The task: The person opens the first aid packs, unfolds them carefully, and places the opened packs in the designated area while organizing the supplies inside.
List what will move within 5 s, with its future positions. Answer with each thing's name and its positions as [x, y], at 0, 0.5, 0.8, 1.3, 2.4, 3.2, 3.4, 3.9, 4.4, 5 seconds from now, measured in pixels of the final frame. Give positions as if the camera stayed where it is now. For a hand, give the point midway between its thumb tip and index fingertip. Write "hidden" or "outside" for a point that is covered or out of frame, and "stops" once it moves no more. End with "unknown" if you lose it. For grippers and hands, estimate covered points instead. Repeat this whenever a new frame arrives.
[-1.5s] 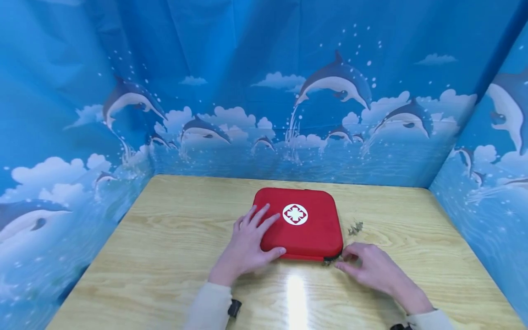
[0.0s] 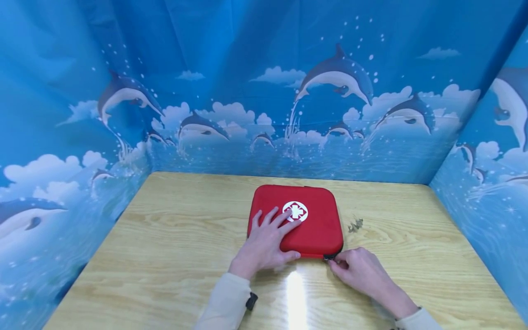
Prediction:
right hand: [335, 269] [330, 269] [334, 269] [335, 269] [342, 266] [347, 253] [346, 249] [347, 249] [348, 245] [349, 237]

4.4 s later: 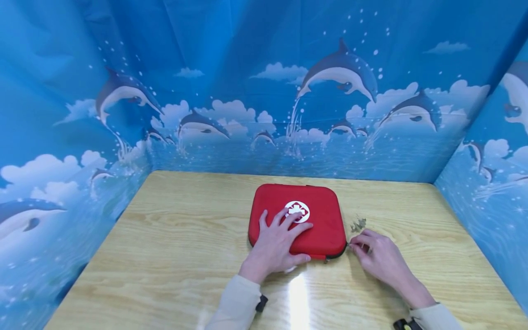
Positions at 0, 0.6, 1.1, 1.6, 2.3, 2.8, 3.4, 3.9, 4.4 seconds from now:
red zippered first aid case: [297, 221] [297, 221] [297, 221] [297, 221] [297, 221] [297, 220] [292, 221] [289, 216] [282, 219]
right hand: [351, 246] [351, 238] [349, 231] [348, 226] [346, 218] [344, 212] [344, 224] [331, 246] [315, 262]

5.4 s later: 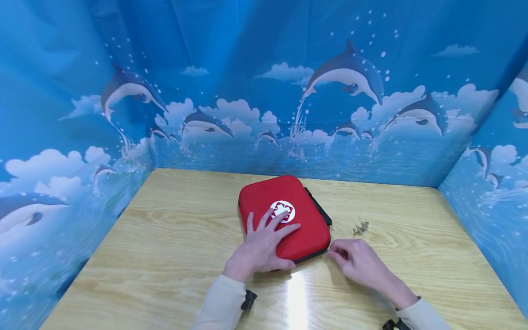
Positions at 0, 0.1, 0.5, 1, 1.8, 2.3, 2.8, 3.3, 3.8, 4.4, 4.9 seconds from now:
red zippered first aid case: [283, 220] [283, 220] [283, 221] [283, 220] [282, 220] [288, 225] stops
right hand: [329, 259] [330, 257] [334, 249] [335, 237] [328, 228] [332, 249] [332, 266] [335, 266] [336, 264] [337, 260] [338, 260]

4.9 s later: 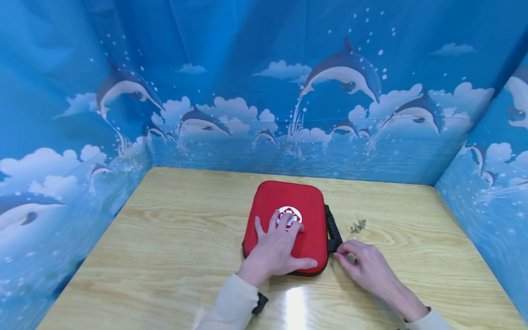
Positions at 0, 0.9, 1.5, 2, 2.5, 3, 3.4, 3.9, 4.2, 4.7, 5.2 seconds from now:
left hand: [307, 247] [306, 248] [307, 247] [307, 248] [306, 247] [306, 248] [306, 247] [305, 246] [303, 248] [280, 242] [265, 231]
right hand: [335, 258] [337, 234] [336, 223] [335, 214] [331, 205] [328, 201] [325, 197] [321, 197] [326, 203] [338, 219] [343, 234]

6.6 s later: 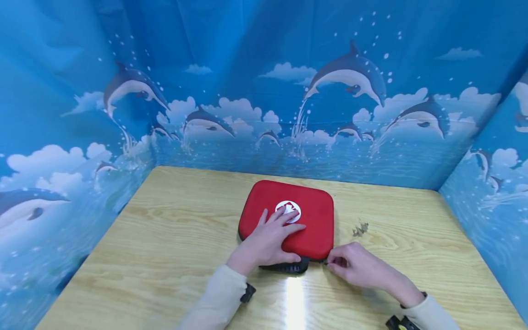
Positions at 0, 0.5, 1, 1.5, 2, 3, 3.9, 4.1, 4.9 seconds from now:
right hand: [328, 269] [324, 273] [330, 272] [330, 271] [330, 272] [340, 262] [340, 238] [339, 237] [338, 230]

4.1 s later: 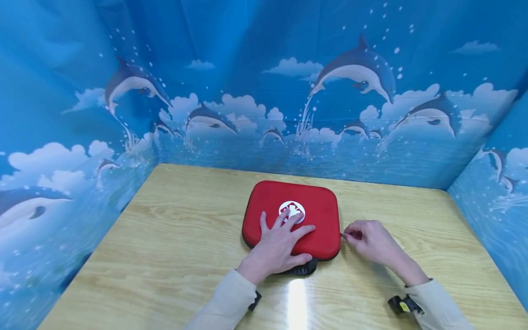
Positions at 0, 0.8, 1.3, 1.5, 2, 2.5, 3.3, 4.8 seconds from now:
right hand: [344, 238] [344, 230] [343, 218] [342, 215] [340, 206] [337, 200] [324, 189] [351, 255]

